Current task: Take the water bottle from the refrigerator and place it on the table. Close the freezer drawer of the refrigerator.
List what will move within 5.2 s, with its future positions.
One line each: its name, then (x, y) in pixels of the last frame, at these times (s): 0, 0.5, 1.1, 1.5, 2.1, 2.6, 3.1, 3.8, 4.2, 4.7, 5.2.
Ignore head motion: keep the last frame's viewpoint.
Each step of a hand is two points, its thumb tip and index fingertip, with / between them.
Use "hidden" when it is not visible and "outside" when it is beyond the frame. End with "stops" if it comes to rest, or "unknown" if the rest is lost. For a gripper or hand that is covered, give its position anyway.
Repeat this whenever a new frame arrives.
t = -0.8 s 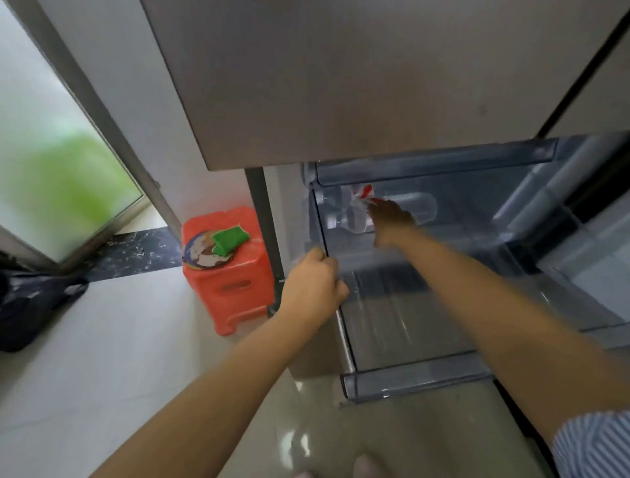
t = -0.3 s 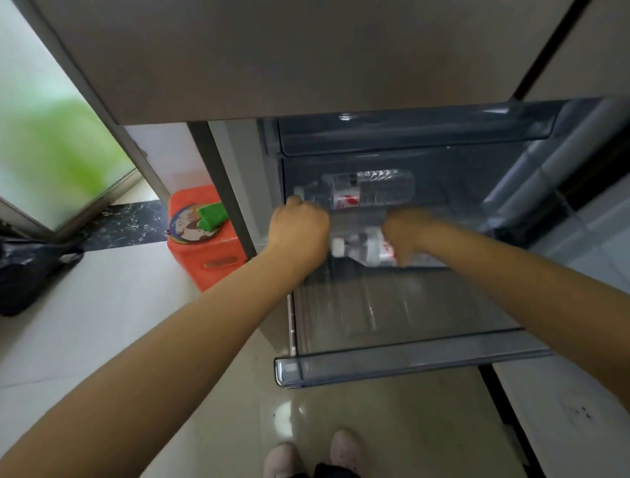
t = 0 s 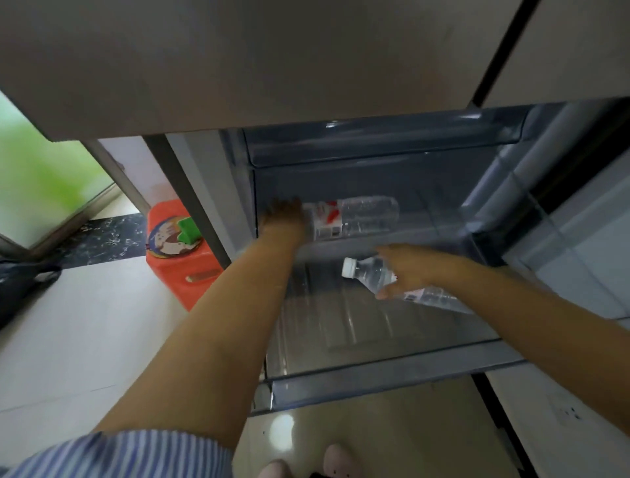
clear water bottle with red label: (411, 287) (448, 292) (352, 264) hidden hidden hidden hidden hidden hidden hidden hidden
clear water bottle with red label: (343, 218) (360, 231) (200, 339) hidden hidden hidden hidden hidden hidden hidden hidden
left hand: (295, 229)/(289, 202) (327, 252)/(307, 228) (118, 306)/(122, 233) unknown
right hand: (375, 300)/(374, 266) (399, 292)/(398, 268) (251, 199)/(284, 168) unknown

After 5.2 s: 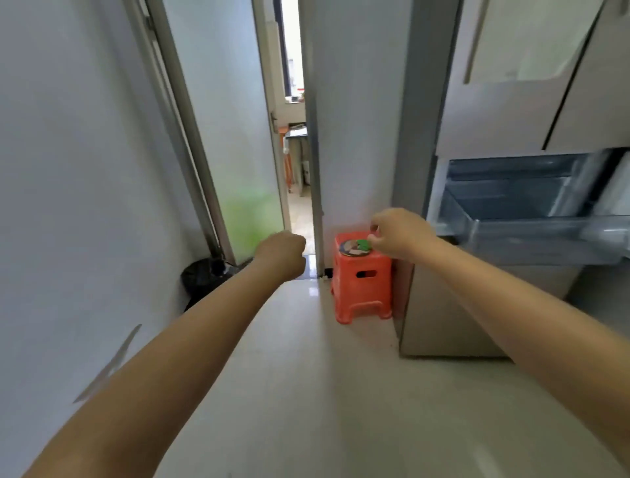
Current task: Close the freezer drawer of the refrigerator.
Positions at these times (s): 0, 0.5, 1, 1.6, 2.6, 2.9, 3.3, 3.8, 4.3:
clear plastic freezer drawer: (527, 222) (527, 222) (540, 214) (524, 207) (488, 208) stops
freezer compartment door: (617, 202) (617, 202) (617, 202) (617, 202) (617, 202) (617, 202) outside outside (597, 241)
left hand: (294, 254)/(296, 249) (492, 221)/(479, 218) (501, 226)/(490, 224) (465, 217)/(467, 206) (541, 208)/(543, 203) outside outside outside (609, 195)/(589, 199)
right hand: (369, 232)/(372, 232) (553, 223)/(552, 224) (541, 221)/(540, 225) (506, 195)/(502, 204) (620, 200)/(624, 201) outside outside outside outside/(615, 195)

